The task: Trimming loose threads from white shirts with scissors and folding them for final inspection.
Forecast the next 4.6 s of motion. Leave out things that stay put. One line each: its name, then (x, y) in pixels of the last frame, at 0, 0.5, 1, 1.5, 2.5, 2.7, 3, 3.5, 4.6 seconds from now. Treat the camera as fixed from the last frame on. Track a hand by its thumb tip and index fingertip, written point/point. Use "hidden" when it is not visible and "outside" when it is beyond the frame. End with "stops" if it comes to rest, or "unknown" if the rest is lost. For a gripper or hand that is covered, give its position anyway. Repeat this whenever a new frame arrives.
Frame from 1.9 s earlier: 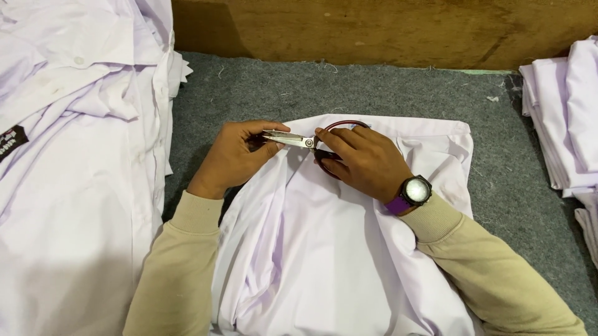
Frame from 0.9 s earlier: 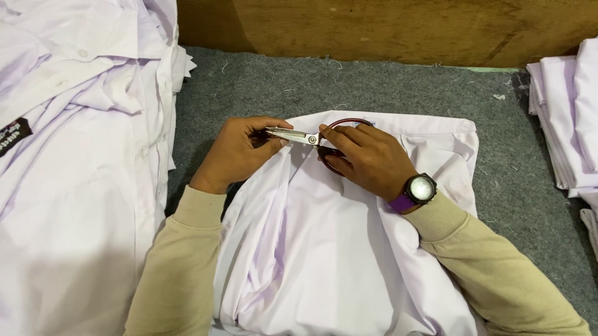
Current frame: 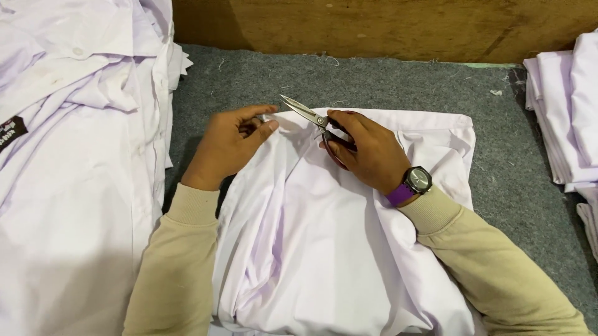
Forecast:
red-handled scissors: (323, 123) (327, 122) (325, 127) (321, 161) (321, 161) (322, 160) (323, 158) (323, 152) (317, 141)
left hand: (271, 125)/(273, 112) (226, 105)/(208, 90) (259, 124)/(261, 114) (275, 134)/(268, 117) (279, 139)/(273, 121) (280, 139)/(273, 120) (270, 130)/(270, 118) (267, 124)/(266, 105) (270, 134)/(274, 107)
right hand: (329, 141)/(329, 114) (335, 137)/(334, 110) (331, 145)/(328, 118) (324, 163)/(315, 168) (324, 162)/(316, 170) (324, 163)/(318, 169) (325, 161)/(318, 166) (322, 161)/(318, 152) (326, 157)/(321, 130)

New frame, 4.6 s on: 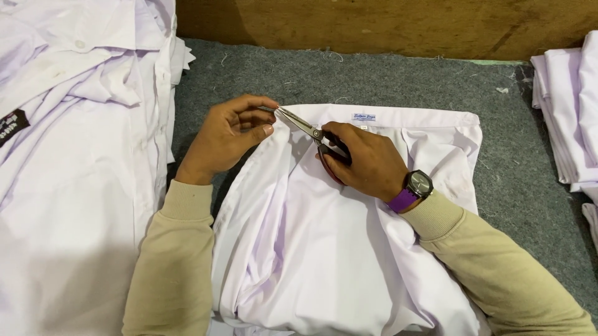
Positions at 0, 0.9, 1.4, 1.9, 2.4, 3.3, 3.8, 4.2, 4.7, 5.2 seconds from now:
red-handled scissors: (320, 137) (320, 137) (320, 140) (316, 146) (314, 146) (320, 136) (321, 136) (320, 139) (327, 157) (329, 161)
left hand: (273, 130)/(276, 102) (286, 132)/(281, 122) (288, 133)/(286, 130) (284, 141)/(281, 132) (286, 144)/(283, 132) (289, 142)/(283, 135) (281, 121)/(283, 116) (278, 128)/(277, 107) (280, 132)/(285, 109) (285, 135)/(283, 125)
right hand: (329, 154)/(324, 126) (327, 154)/(323, 125) (327, 159)/(323, 129) (326, 165)/(321, 134) (325, 164)/(320, 136) (326, 154)/(322, 127) (328, 154)/(324, 125) (327, 156)/(323, 128) (330, 162)/(320, 160) (332, 167)/(324, 168)

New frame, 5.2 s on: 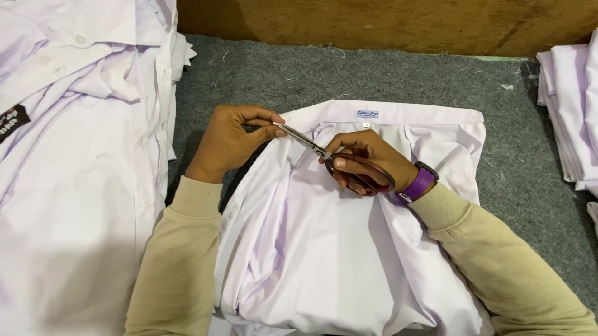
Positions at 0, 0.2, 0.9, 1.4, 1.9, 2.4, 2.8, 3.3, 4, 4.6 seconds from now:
red-handled scissors: (330, 158) (333, 156) (320, 143) (314, 145) (312, 142) (314, 141) (313, 143) (313, 143) (313, 141) (316, 139)
right hand: (333, 163)/(325, 164) (339, 158)/(328, 162) (327, 163)/(324, 131) (322, 164)/(321, 134) (323, 161)/(320, 131) (323, 161)/(321, 132) (323, 162)/(320, 134) (323, 162)/(320, 134) (324, 158)/(320, 133) (324, 158)/(321, 126)

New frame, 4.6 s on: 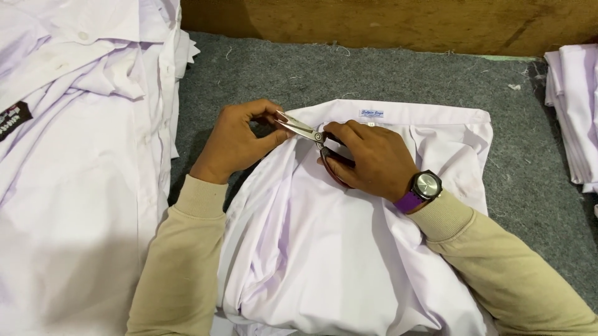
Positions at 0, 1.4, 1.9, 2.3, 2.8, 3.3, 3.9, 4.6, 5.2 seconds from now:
red-handled scissors: (320, 138) (318, 140) (321, 135) (322, 134) (321, 134) (322, 135) (317, 154) (327, 158) (329, 158)
left hand: (293, 134)/(287, 121) (290, 138)/(286, 128) (287, 131)/(286, 118) (277, 119)/(280, 104) (261, 112)/(264, 112) (241, 101)/(248, 105) (259, 114)/(270, 94) (286, 129)/(283, 103) (290, 129)/(292, 121)
right hand: (328, 157)/(326, 125) (329, 158)/(326, 132) (330, 156)/(327, 126) (330, 154)/(327, 124) (331, 155)/(328, 125) (332, 155)/(329, 126) (324, 172)/(317, 146) (331, 165)/(321, 164) (332, 163)/(324, 166)

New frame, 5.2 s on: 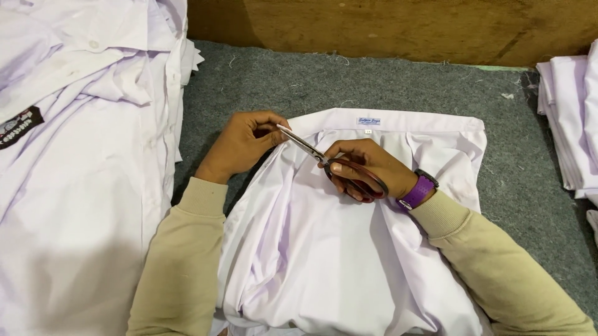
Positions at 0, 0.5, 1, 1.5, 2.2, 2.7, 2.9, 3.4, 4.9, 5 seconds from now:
red-handled scissors: (328, 162) (322, 149) (317, 150) stops
left hand: (291, 134)/(292, 127) (295, 140)/(292, 134) (295, 148)/(292, 139) (298, 147)/(295, 136) (296, 148)/(294, 137) (297, 149)/(294, 138) (297, 150)/(294, 139) (294, 147)/(292, 137) stops
right hand: (331, 167)/(323, 170) (329, 171)/(327, 140) stops

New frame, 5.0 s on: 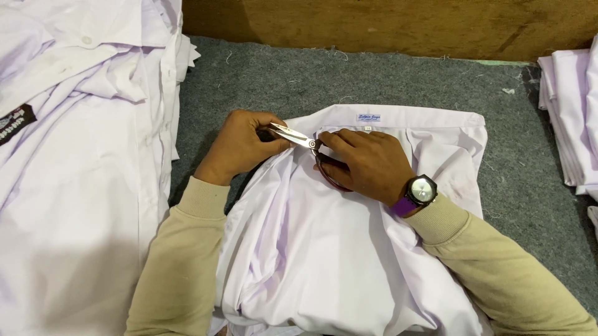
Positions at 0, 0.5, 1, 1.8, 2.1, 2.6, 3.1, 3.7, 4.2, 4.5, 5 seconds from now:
red-handled scissors: (315, 145) (315, 145) (315, 146) (370, 94) (472, 79) (461, 85) (472, 90) (486, 97) stops
left hand: (290, 145)/(290, 135) (291, 145)/(289, 135) (292, 146)/(290, 135) (275, 123)/(281, 112) (264, 119)/(273, 86) (248, 122)/(273, 91) (271, 107)/(262, 102) (336, 130)/(334, 100) (354, 133)/(337, 109) (337, 128)/(309, 92) (334, 124)/(311, 95)
right hand: (325, 165)/(322, 137) (324, 166)/(322, 139) (324, 166)/(322, 140) (369, 115)/(376, 82) (467, 92)/(480, 70) (464, 83)/(485, 116) (451, 84)/(463, 63) (365, 132)/(362, 102) (356, 140)/(371, 110) (383, 121)/(403, 101) (361, 132)/(370, 106)

